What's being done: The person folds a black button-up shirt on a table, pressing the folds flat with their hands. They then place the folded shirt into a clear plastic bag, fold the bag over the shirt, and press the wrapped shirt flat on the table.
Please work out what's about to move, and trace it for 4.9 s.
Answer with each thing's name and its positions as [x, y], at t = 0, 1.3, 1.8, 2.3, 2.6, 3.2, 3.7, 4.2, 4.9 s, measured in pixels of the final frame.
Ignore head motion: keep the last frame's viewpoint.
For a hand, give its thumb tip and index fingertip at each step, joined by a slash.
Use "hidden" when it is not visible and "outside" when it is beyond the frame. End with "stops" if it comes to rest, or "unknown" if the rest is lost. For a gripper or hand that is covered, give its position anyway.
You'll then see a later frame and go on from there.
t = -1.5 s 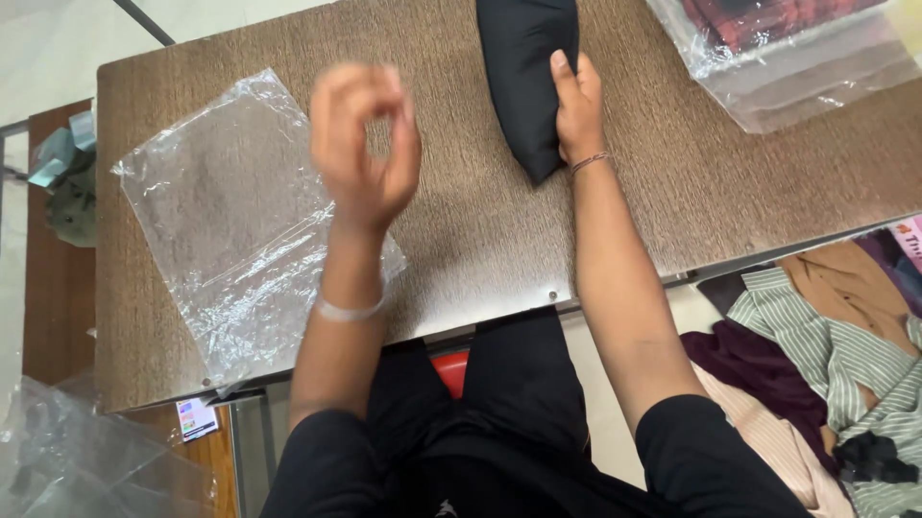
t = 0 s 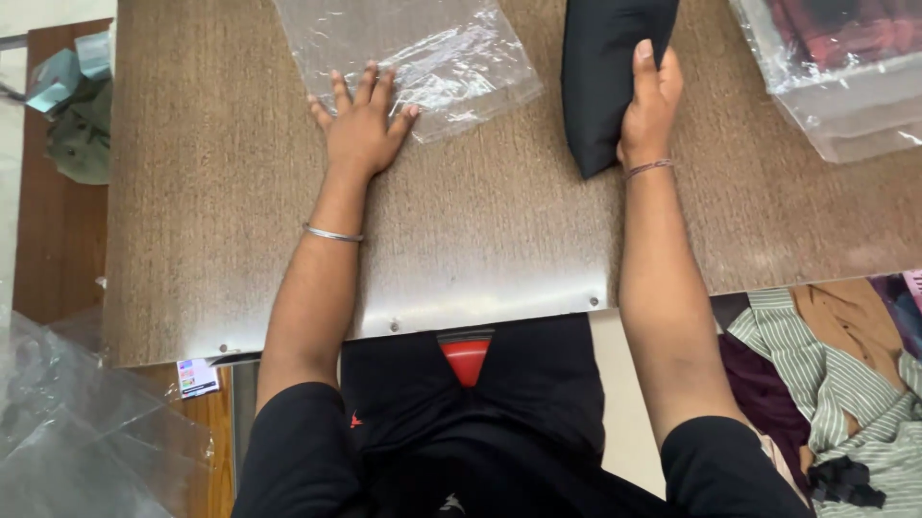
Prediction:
folded black shirt: [608, 69] [555, 85] [510, 132] [510, 113] [505, 90] [493, 70] [507, 39] [478, 50] [464, 62]
clear plastic bag: [403, 43] [407, 66] [430, 67] [405, 75] [393, 67] [395, 78] [397, 78] [416, 78] [432, 80]
left hand: [416, 110]/[393, 73] [410, 124]/[410, 97] [391, 77]/[380, 85] [405, 79]/[394, 72] [409, 79]/[398, 72] [441, 97]/[433, 82] [450, 112]/[444, 90] [471, 126]/[461, 113] [522, 188]/[522, 120]
right hand: [647, 46]/[632, 37] [577, 95]/[601, 90] [528, 149]/[551, 131] [518, 125]/[536, 113] [501, 109]/[519, 99] [473, 65]/[489, 52] [493, 10]/[521, 8] [478, 103]/[470, 29] [480, 163]/[465, 106]

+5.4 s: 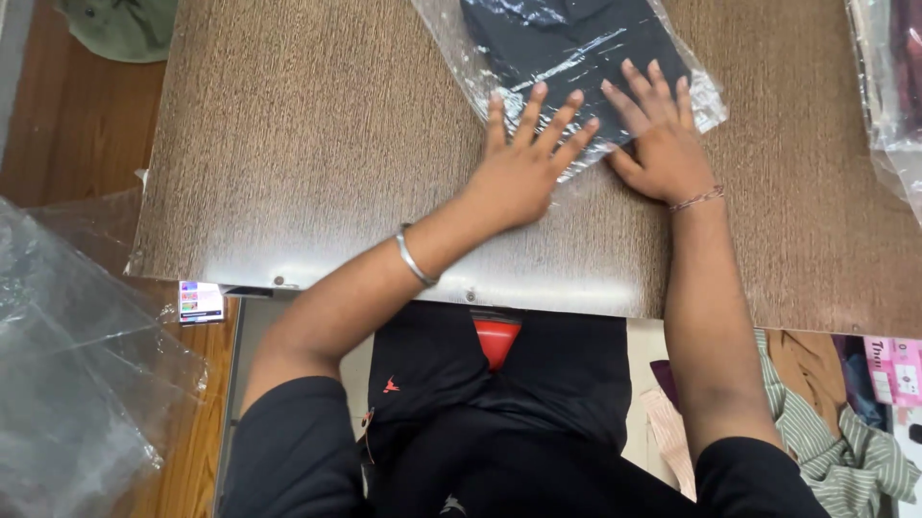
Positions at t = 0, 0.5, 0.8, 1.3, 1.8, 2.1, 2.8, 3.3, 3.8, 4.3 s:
folded black shirt: [565, 50] [589, 43] [594, 38] [584, 15] outside outside [581, 16] stops
clear plastic bag: [562, 55] [584, 48] [588, 42] [583, 36] [585, 30] [586, 30] [575, 49] [595, 57] [599, 51] [591, 66]
left hand: [539, 181]/[594, 119] [506, 143]/[465, 40] [512, 148]/[459, 51] [510, 154]/[458, 61] [511, 156]/[462, 62] [509, 156]/[471, 47] [484, 139]/[531, 99] [493, 96]/[513, 82] [469, 83]/[496, 54] [474, 85]/[474, 76]
right hand: [605, 150]/[607, 84] [588, 135]/[592, 100] [578, 141]/[596, 139] [564, 139]/[583, 110] [552, 119]/[576, 81] [551, 128]/[577, 81] [683, 119]/[700, 95] [718, 105]/[719, 65] [699, 117]/[705, 76] [696, 114]/[696, 104]

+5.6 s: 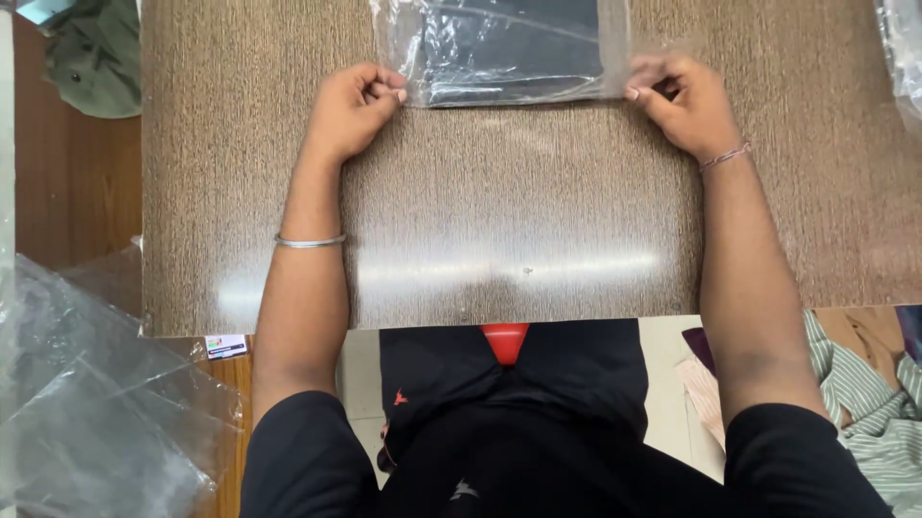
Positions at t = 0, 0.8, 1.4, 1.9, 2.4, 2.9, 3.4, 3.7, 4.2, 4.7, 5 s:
folded black shirt: [511, 43] [508, 51] [504, 50] [501, 51] [501, 54] [508, 56] [509, 57] [507, 63] [511, 67] [510, 43] [515, 102]
clear plastic bag: [504, 43] [511, 51] [510, 50] [510, 51] [507, 54] [515, 56] [515, 57] [511, 63] [512, 68] [511, 46] [515, 105]
left hand: [402, 93]/[400, 87] [391, 68]/[393, 82] [383, 78]/[380, 82] [380, 76]/[376, 65] [379, 78]/[380, 72] [394, 54]/[383, 77] [390, 54]/[391, 65] [396, 70]/[388, 75] [401, 81]/[386, 56] [405, 74]/[396, 66] [419, 151]/[405, 136]
right hand: [632, 93]/[642, 87] [635, 70]/[631, 74] [639, 56]/[632, 83] [642, 47]/[628, 56] [648, 45]/[633, 57] [653, 40]/[639, 64] [645, 44]/[639, 57] [643, 52]/[644, 50] [624, 65]/[643, 24] [624, 69]/[620, 34] [654, 118]/[648, 80]

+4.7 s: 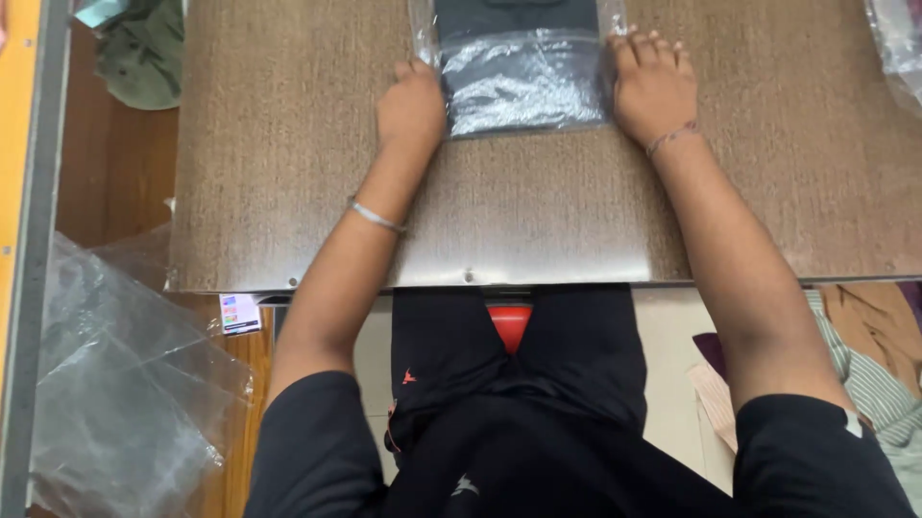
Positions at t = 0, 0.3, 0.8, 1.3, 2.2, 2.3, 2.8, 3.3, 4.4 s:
folded black shirt: [519, 52] [523, 103] [518, 107] [519, 111] [526, 113] [528, 114] [528, 112] [531, 112] [537, 117]
clear plastic bag: [519, 52] [523, 103] [526, 103] [533, 107] [530, 113] [533, 114] stops
left hand: [423, 82]/[415, 75] [435, 148]/[422, 136] [437, 152]/[425, 135] [476, 102]/[458, 40] [516, 39]/outside [515, 39]/outside [513, 39]/outside [513, 40]/[477, 5] [493, 46]/[478, 18]
right hand: [624, 68]/[619, 37] [654, 109]/[646, 74] [528, 9]/outside [529, 22]/outside [528, 28]/outside [528, 29]/outside [523, 31]/outside [523, 33]/outside [545, 24]/outside

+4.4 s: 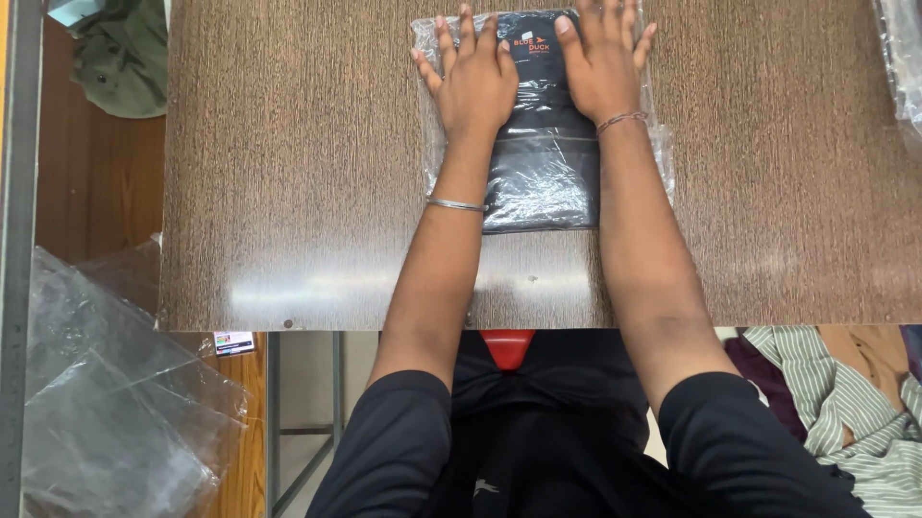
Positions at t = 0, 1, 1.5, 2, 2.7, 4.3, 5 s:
folded black shirt: [545, 121] [541, 123] [536, 130] [535, 133] [541, 136] [506, 148] [505, 128]
clear plastic bag: [545, 121] [536, 123] [536, 130] [535, 133] [544, 136] [514, 143] [508, 128]
left hand: [503, 47]/[489, 17] [486, 29]/[471, 35] [395, 23]/[413, 1] [397, 26]/[417, 3] [501, 55]/[487, 38] [626, 142]/[632, 96] [511, 58]/[491, 21]

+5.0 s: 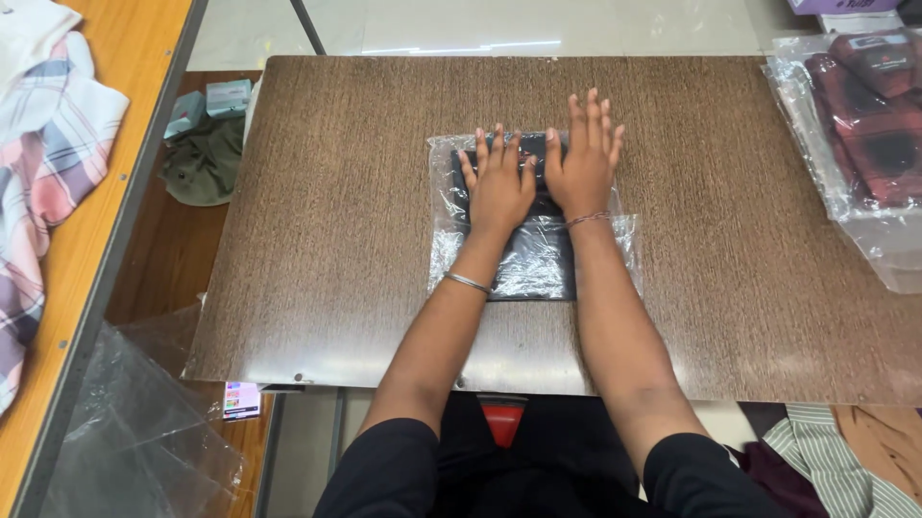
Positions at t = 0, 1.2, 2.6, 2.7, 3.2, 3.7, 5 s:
folded black shirt: [526, 213] [525, 204] [522, 212] [527, 209] [533, 223] [533, 224] [763, 417]
clear plastic bag: [529, 213] [531, 204] [525, 213] [529, 209] [539, 219] [540, 220] [771, 414]
left hand: [531, 159]/[515, 131] [524, 154]/[503, 128] [500, 159]/[478, 133] [500, 159]/[478, 133] [501, 168]/[479, 144] [501, 169]/[479, 147] [434, 151]/[429, 161]
right hand: [553, 131]/[575, 96] [537, 143]/[558, 113] [557, 130]/[592, 100] [571, 120]/[606, 95] [534, 287]/[539, 263] [545, 304]/[535, 270] [908, 503]/[884, 480]

